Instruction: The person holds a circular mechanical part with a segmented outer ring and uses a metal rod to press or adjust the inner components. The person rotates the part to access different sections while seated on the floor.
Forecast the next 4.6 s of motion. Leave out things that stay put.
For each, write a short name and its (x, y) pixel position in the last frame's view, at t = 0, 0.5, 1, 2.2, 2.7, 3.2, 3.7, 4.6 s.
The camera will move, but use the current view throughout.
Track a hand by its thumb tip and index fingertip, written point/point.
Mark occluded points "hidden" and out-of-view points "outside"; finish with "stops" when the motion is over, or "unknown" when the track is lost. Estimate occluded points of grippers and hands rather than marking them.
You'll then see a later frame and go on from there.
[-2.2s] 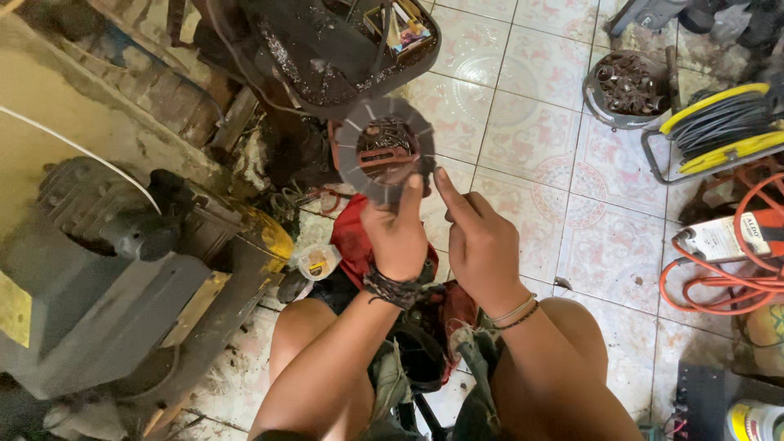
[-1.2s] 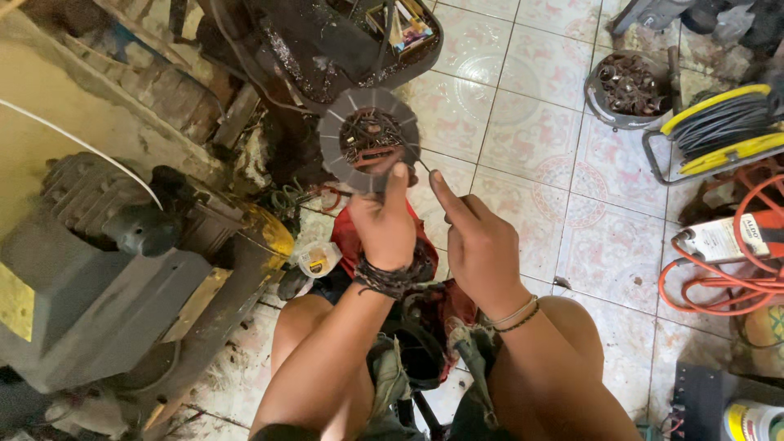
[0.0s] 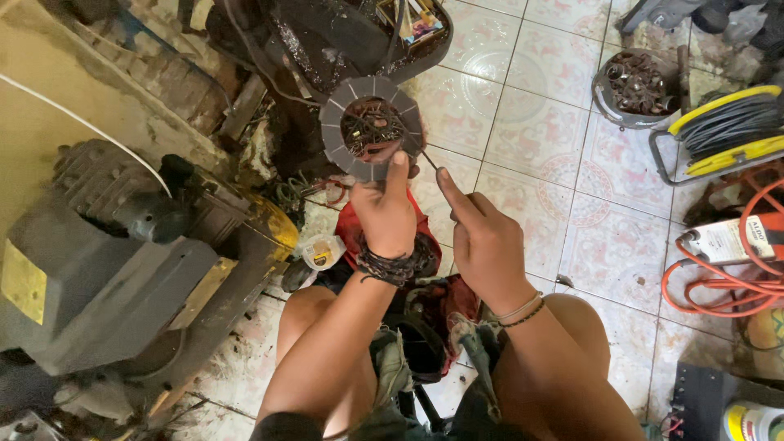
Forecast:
segmented ring-shaped clutch plate: (371, 127) (351, 111) (414, 120) (403, 121) (411, 136) (408, 141) (378, 124) (353, 107)
thin metal hacksaw blade: (432, 164) (434, 167) (454, 158) (455, 154) (454, 154) (447, 152) (436, 162) (447, 166)
left hand: (399, 159)/(402, 147) (372, 150)/(376, 147) (418, 152)/(429, 139) (422, 154)/(426, 146) (432, 167)/(433, 161) (430, 169)/(432, 166) (401, 158)/(407, 156) (370, 149)/(376, 147)
right hand: (469, 218)/(439, 175) (475, 218)/(447, 178) (491, 202)/(463, 169) (483, 207)/(463, 162) (482, 206)/(456, 161) (473, 203)/(449, 158) (471, 216)/(443, 173) (487, 220)/(458, 174)

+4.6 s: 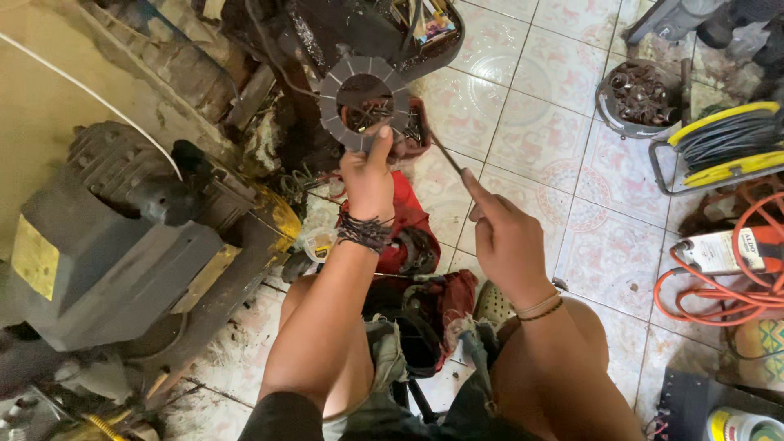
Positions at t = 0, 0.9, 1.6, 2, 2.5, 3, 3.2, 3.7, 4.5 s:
segmented ring-shaped clutch plate: (364, 103) (418, 110) (420, 115) (423, 121) (424, 119) (431, 120) (428, 120) (421, 118) (394, 118)
thin metal hacksaw blade: (454, 164) (472, 146) (462, 152) (449, 159) (473, 150) (472, 148) (460, 158) (464, 154) (451, 156)
left hand: (379, 145)/(384, 143) (429, 148)/(437, 137) (430, 152)/(437, 142) (436, 153)/(440, 142) (435, 152)/(440, 143) (442, 153)/(447, 143) (441, 153)/(446, 144) (435, 152)/(437, 141) (410, 157)/(414, 150)
right hand: (491, 219)/(465, 173) (500, 194)/(480, 157) (489, 201)/(469, 160) (477, 207)/(456, 165) (493, 197)/(482, 156) (495, 199)/(478, 155) (481, 203)/(464, 162) (485, 198)/(473, 160) (481, 211)/(459, 167)

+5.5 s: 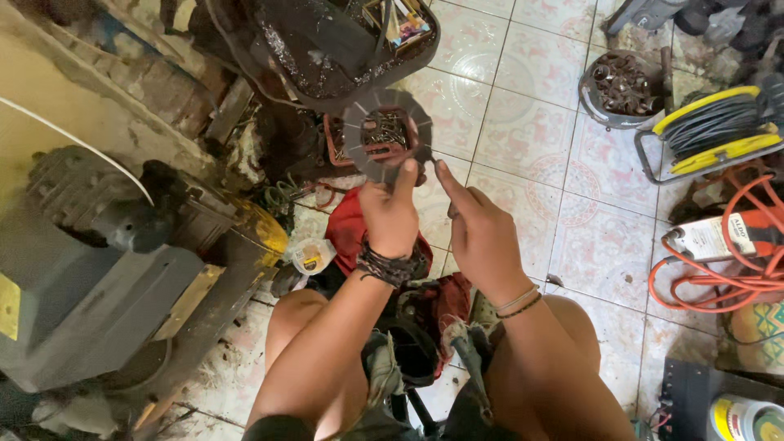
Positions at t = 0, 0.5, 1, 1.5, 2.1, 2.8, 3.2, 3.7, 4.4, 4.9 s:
segmented ring-shaped clutch plate: (387, 136) (310, 114) (380, 115) (392, 116) (397, 122) (409, 125) (399, 121) (383, 120) (361, 118) (350, 117)
thin metal hacksaw blade: (434, 160) (418, 184) (478, 165) (441, 161) (426, 172) (433, 168) (451, 157) (440, 165) (432, 170) (431, 173)
left hand: (408, 173)/(409, 170) (341, 138)/(347, 131) (389, 149)/(398, 140) (401, 151)/(412, 144) (405, 157)/(413, 150) (417, 163)/(423, 157) (413, 159)/(418, 148) (405, 155)/(409, 142) (390, 148)/(394, 134) (374, 147)/(377, 133)
right hand: (465, 211)/(440, 166) (463, 232)/(428, 195) (490, 208)/(482, 173) (474, 209)/(452, 171) (459, 217)/(430, 183) (465, 214)/(440, 174) (474, 204)/(460, 165) (468, 211)/(451, 171) (467, 219)/(441, 178) (471, 224)/(442, 183)

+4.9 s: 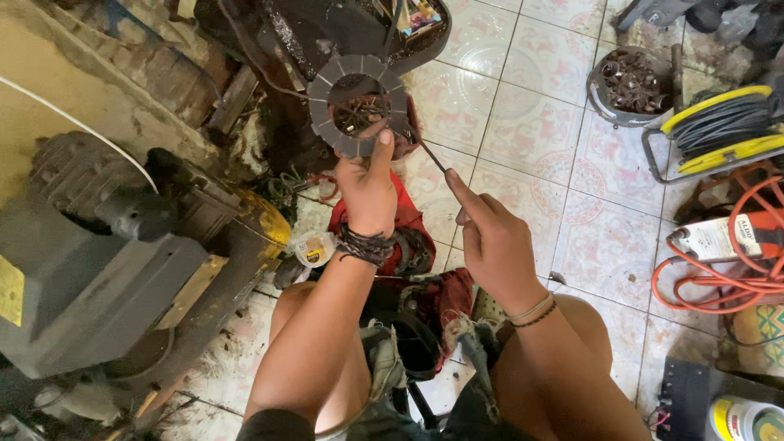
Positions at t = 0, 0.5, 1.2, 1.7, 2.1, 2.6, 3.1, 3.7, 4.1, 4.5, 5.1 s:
segmented ring-shaped clutch plate: (356, 105) (372, 112) (378, 114) (397, 112) (421, 126) (424, 162) (421, 125) (414, 129) (400, 124) (385, 119) (400, 129)
thin metal hacksaw blade: (439, 164) (442, 161) (442, 161) (457, 152) (460, 158) (464, 152) (493, 117) (454, 135) (441, 143) (432, 145) (439, 147)
left hand: (381, 137)/(384, 123) (399, 141)/(401, 128) (403, 145)/(407, 136) (419, 148)/(423, 136) (440, 161)/(445, 149) (436, 184)/(440, 184) (434, 151)/(439, 147) (429, 156)/(431, 149) (420, 147)/(421, 137) (407, 141)/(407, 132) (422, 157)/(424, 147)
right hand: (478, 218)/(451, 175) (480, 214)/(450, 171) (480, 215)/(454, 174) (481, 200)/(468, 162) (476, 204)/(464, 162) (458, 203)/(472, 159) (482, 161)/(504, 117) (464, 179)/(460, 135) (458, 190)/(446, 145) (455, 195)/(439, 151) (459, 198)/(442, 151)

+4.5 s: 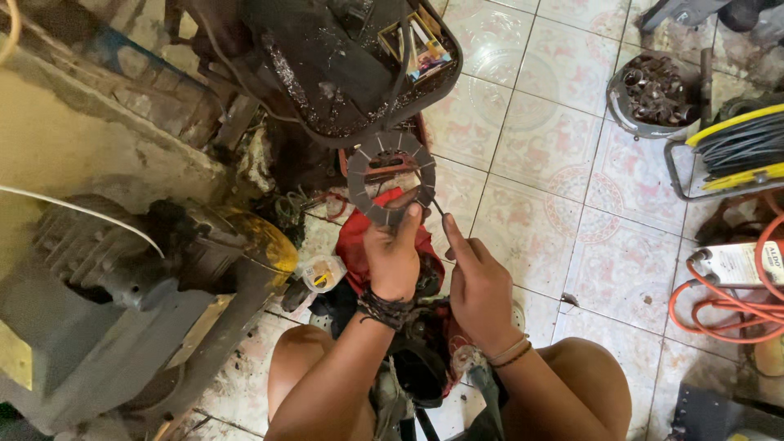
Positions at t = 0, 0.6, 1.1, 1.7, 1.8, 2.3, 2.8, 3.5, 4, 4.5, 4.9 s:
segmented ring-shaped clutch plate: (391, 179) (406, 198) (342, 168) (395, 190) (398, 201) (403, 205) (407, 214) (415, 216) (400, 204) (398, 214) (404, 217)
thin metal hacksaw blade: (440, 211) (447, 220) (439, 263) (482, 256) (459, 265) (454, 266) (458, 260) (465, 259) (448, 261) stops
left hand: (413, 204)/(413, 191) (429, 229)/(431, 216) (366, 210)/(368, 196) (398, 226)/(397, 217) (396, 235)/(397, 238) (408, 240)/(411, 237) (425, 247)/(424, 239) (433, 248)/(433, 231) (421, 233)/(422, 226) (420, 242)/(419, 233) (427, 245)/(424, 238)
right hand: (464, 262)/(447, 220) (468, 271)/(450, 228) (483, 318)/(448, 276) (518, 300)/(494, 263) (504, 309)/(475, 278) (499, 311)/(466, 278) (485, 308)/(466, 266) (488, 307)/(473, 264) (482, 311)/(456, 270) (480, 314)/(452, 272) (477, 310)/(448, 270)

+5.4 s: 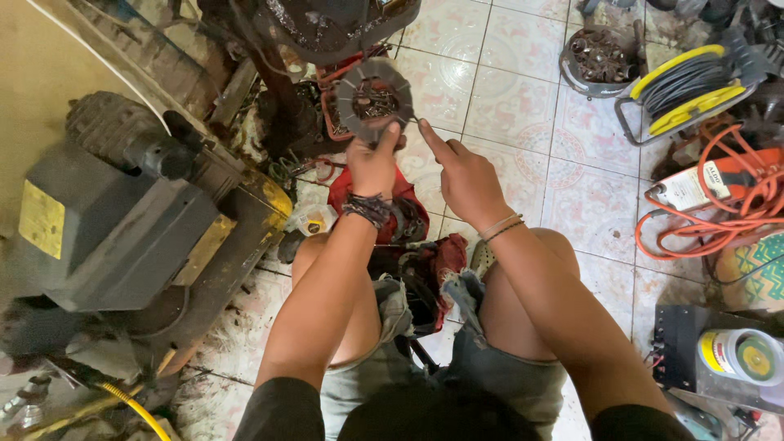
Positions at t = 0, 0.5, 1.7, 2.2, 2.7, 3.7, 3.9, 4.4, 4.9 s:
segmented ring-shaped clutch plate: (374, 102) (365, 96) (387, 106) (388, 109) (397, 110) (377, 99) (373, 100) (366, 103) (380, 107)
thin metal hacksaw blade: (415, 119) (435, 113) (432, 130) (427, 132) (431, 131) (432, 118) (421, 121) stops
left hand: (396, 126)/(393, 122) (383, 123)/(383, 115) (394, 131)/(394, 130) (396, 133)/(394, 134) (403, 137)/(403, 140) (393, 125)/(395, 119) (392, 124)/(393, 117) (388, 122)/(389, 118) (399, 130)/(398, 126)
right hand: (452, 168)/(422, 125) (470, 160)/(444, 120) (473, 166)/(442, 132) (469, 168)/(437, 133) (467, 168)/(436, 133) (468, 164)/(442, 123) (459, 168)/(430, 127) (459, 170)/(427, 129) (453, 168)/(422, 127)

